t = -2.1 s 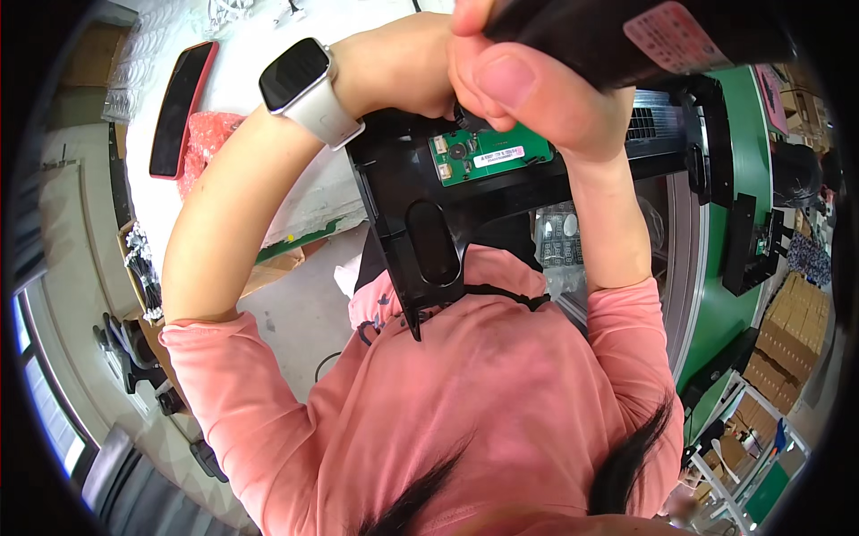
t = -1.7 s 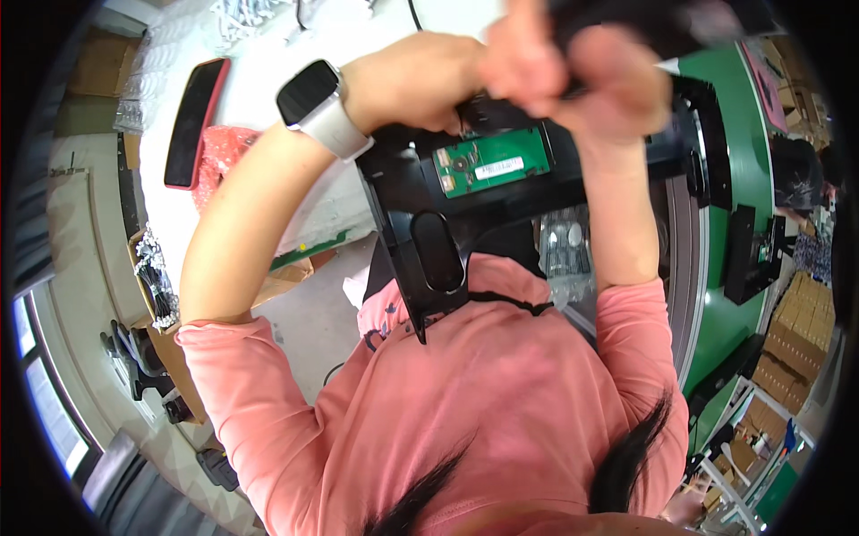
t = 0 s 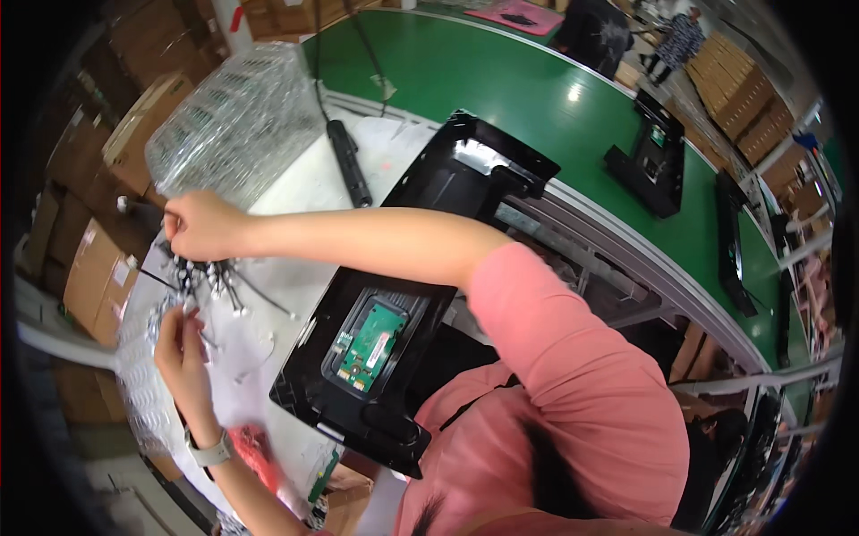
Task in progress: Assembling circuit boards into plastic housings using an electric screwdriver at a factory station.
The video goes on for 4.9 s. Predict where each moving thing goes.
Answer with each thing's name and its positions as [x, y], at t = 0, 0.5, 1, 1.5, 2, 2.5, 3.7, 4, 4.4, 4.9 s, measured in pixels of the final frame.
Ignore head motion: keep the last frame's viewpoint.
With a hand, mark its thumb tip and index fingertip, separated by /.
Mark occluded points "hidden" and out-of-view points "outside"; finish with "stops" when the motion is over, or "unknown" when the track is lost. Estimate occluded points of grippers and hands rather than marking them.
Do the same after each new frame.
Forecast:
black plastic housing with circuit board: [403, 281] [403, 281] [403, 281] [401, 289] [388, 303] [389, 287] [389, 287] [396, 296] [391, 299] [389, 301]
black cable with white connectors: [158, 279] [277, 276] [323, 336] [370, 293] [360, 305] [357, 325] [286, 449] [284, 440] [287, 441] [303, 404]
short white ribbon cable: [188, 315] [266, 406] [303, 378] [336, 359] [321, 394] [307, 430] stops
left hand: [188, 314]/[191, 305] [274, 348]/[266, 323] [333, 367]/[330, 355] [327, 377]/[329, 374] [347, 368]/[339, 374] [349, 324]/[360, 310] [349, 396]/[346, 395] [338, 393]/[335, 389] [344, 395]/[344, 392] [368, 374]/[370, 379]
right hand: [178, 234]/[184, 235] [297, 311]/[315, 330] [338, 343]/[349, 331] [383, 288]/[384, 279] [384, 294]/[382, 290] [390, 330]/[376, 319] [390, 363]/[396, 356] [397, 303]/[398, 294] [394, 301]/[391, 284] [376, 297]/[374, 284]

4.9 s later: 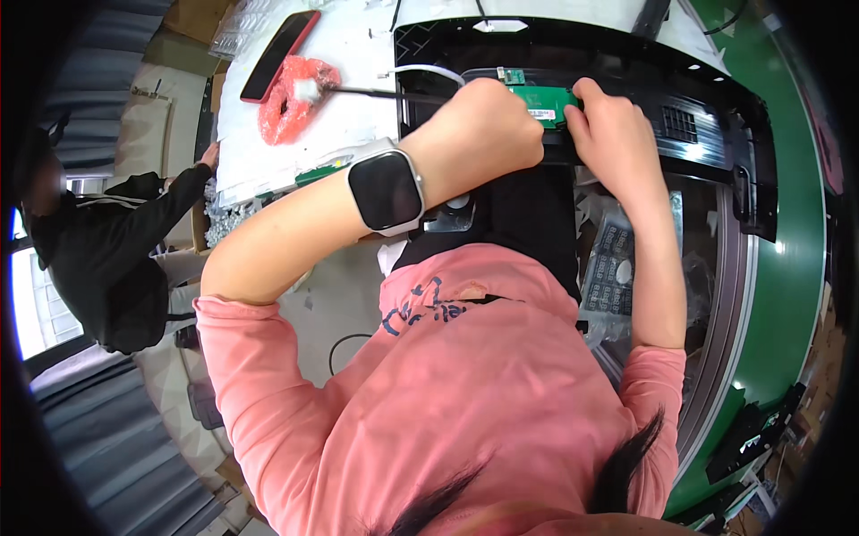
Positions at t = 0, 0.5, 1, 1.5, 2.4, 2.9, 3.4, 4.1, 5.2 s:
black electric screwdriver: [651, 17] [651, 17] [651, 17] [651, 17] [651, 17] [651, 17] [651, 17] [651, 17] outside
black plastic housing with circuit board: [584, 107] [582, 106] [559, 93] [559, 93] [710, 137] [805, 264] hidden hidden hidden
black plastic housing with circuit board: [754, 431] [754, 431] [754, 431] [754, 431] [754, 431] [738, 472] [818, 371] [589, 107] [577, 100]
black cable with white connectors: [403, 96] [382, 111] [382, 111] [382, 111] hidden hidden hidden hidden hidden
short white ribbon cable: [429, 70] [489, 67] [520, 80] [502, 81] [600, 85] [600, 85] hidden hidden hidden
left hand: [490, 136]/[487, 141] [482, 205]/[483, 196] [431, 153]/[412, 119] [436, 144]/[420, 109] [530, 81]/[537, 69] [788, 263]/[780, 249] outside/[705, 8] [381, 70]/[374, 70] [297, 105]/[296, 94]
right hand: [573, 95]/[582, 86] [478, 49]/[477, 38] [559, 78]/[551, 67] [525, 72]/[511, 65] [782, 438]/[785, 444] [694, 495]/[691, 496] [796, 403]/[788, 409] [728, 86]/[726, 78] unknown

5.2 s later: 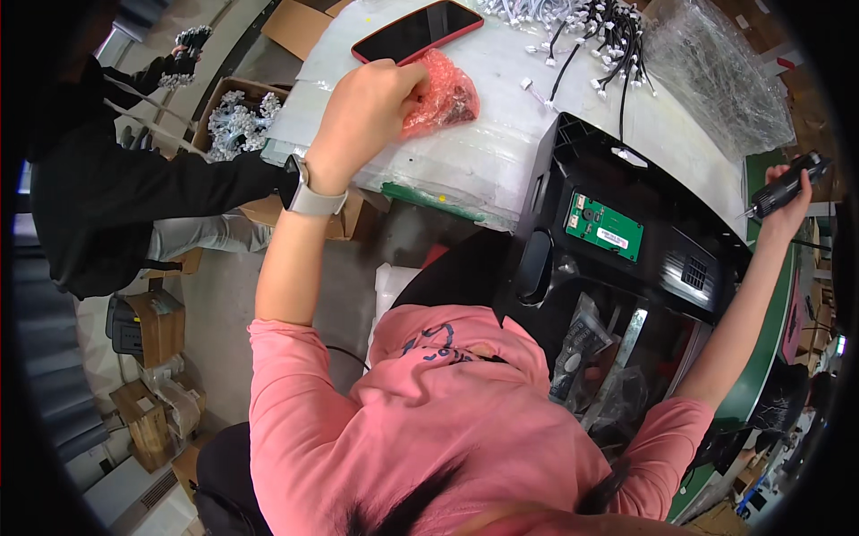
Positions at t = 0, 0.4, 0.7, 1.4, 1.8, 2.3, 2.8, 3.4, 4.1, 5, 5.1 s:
black electric screwdriver: [785, 188] [790, 205] [785, 261] [781, 282] [773, 297] [794, 290] [800, 304] [792, 309] [756, 315] [758, 252] [768, 216]
small green circuit board: hidden hidden hidden hidden hidden hidden hidden hidden [563, 106] [614, 178] [608, 187]
left hand: [406, 101]/[413, 90] [397, 104]/[402, 98] [402, 100]/[397, 96] [590, 198]/[597, 192] [612, 238]/[609, 232] [664, 212]/[662, 200] outside outside [544, 107]/[552, 95] [626, 168]/[634, 169] [619, 163]/[628, 164]
right hand: [796, 172]/[789, 157] [818, 199]/[800, 133] [806, 281]/[806, 171] [827, 331]/[836, 250] [811, 336]/[818, 281] [819, 335]/[827, 282] [792, 361]/[801, 319] [778, 350]/[786, 310] [752, 389]/[768, 329] [777, 372]/[796, 271] [778, 332]/[788, 213]

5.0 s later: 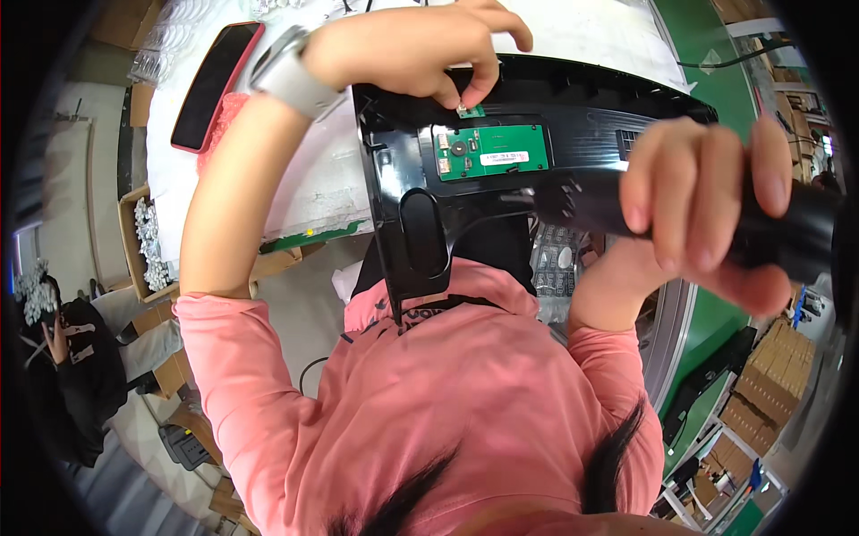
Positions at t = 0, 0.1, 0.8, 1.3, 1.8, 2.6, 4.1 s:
black electric screwdriver: [685, 214] [681, 175] [603, 82] [568, 50] [578, 47] [628, 31] [628, 31]
left hand: [482, 89]/[491, 86] [481, 80]/[491, 77] [477, 109]/[517, 103] [486, 110]/[542, 76] [417, 91]/[441, 73] [488, 80]/[534, 47] [488, 71]/[512, 47]
right hand: [758, 339]/[775, 198] [749, 304]/[742, 102] [622, 42]/outside [472, 37]/outside [471, 60]/outside [534, 154]/[566, 147] [538, 185]/[545, 177]

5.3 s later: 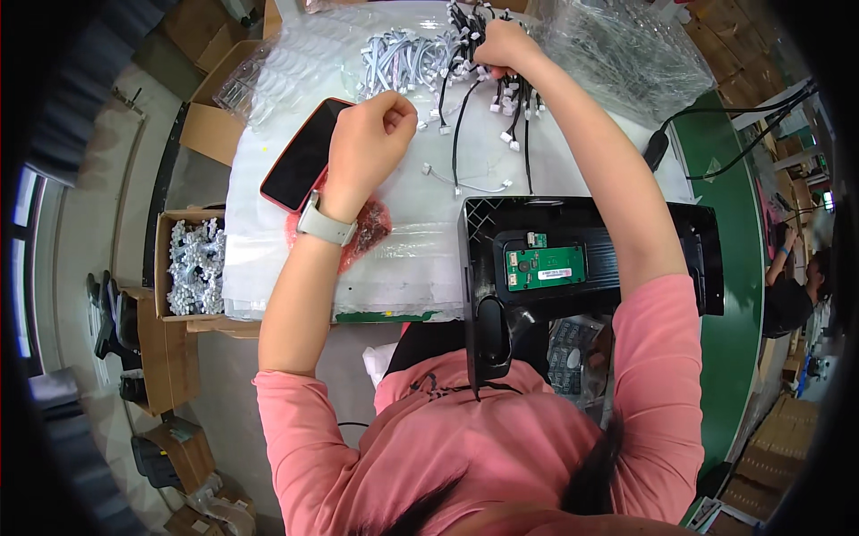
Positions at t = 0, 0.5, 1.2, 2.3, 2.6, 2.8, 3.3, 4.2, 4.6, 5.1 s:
black cable with white connectors: hidden hidden [554, 59] [598, 233] [585, 225] [562, 232] [603, 250] [480, 294] [398, 254] [406, 240]
short white ribbon cable: hidden hidden [443, 47] [509, 249] [489, 244] [494, 245] [518, 252] [518, 252] [518, 252] hidden
left hand: [411, 116]/[410, 115] [411, 60]/[403, 61] [432, 64]/[435, 57] [491, 246]/[497, 241] [480, 241]/[484, 235] [489, 240]/[488, 238] [613, 265]/[610, 256] [560, 292]/[563, 285] [471, 261]/[475, 260] [478, 264]/[487, 256]
right hand: [486, 57]/[491, 62] [482, 56]/[490, 55] [536, 25]/[529, 41] [581, 253]/[588, 261] [581, 244]/[585, 242] [570, 246]/[572, 238] [589, 271]/[586, 262] [572, 287]/[574, 292] [579, 248]/[580, 248] [569, 250]/[575, 234]

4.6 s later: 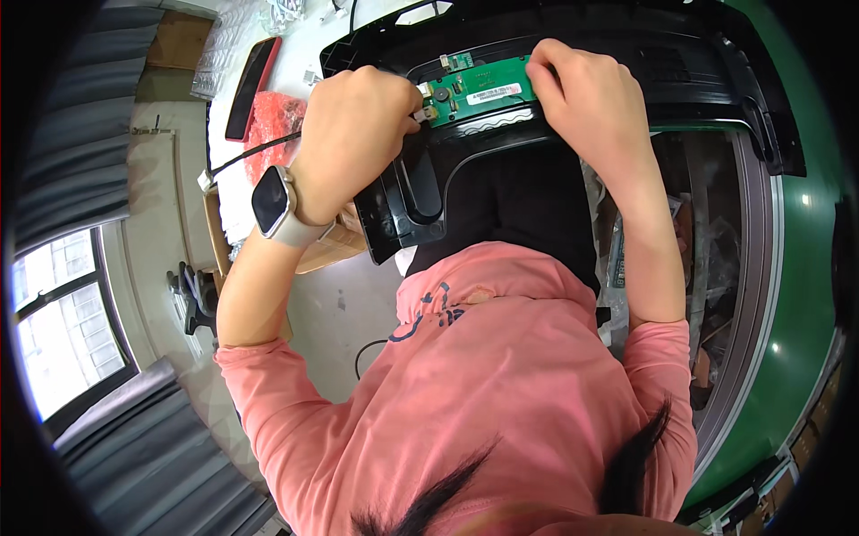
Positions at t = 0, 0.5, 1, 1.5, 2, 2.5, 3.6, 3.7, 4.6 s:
black plastic housing with circuit board: [553, 80] [549, 76] [552, 78] [551, 79] [568, 76] [531, 84] [531, 84] [531, 84] [518, 79]
black cable with white connectors: [289, 138] [280, 124] [284, 115] [289, 118] [296, 109] [303, 101] [319, 155] stops
short white ribbon cable: [314, 79] hidden hidden hidden hidden hidden [369, 82] [367, 82] [356, 79]
left hand: [397, 119]/[399, 116] [401, 118]/[405, 107] [408, 120]/[411, 106] [410, 124]/[406, 114] [400, 119]/[418, 113] [404, 102]/[409, 96] [337, 196]/[324, 189] [335, 176]/[320, 165] [363, 140]/[359, 115]
right hand: [534, 63]/[542, 65] [529, 73]/[534, 52] [531, 74]/[536, 56] [531, 79]/[536, 63] [525, 100]/[531, 87] [316, 76]/[313, 60] [462, 63]/[464, 52] [462, 48]/[465, 40] [462, 52]/[471, 44]

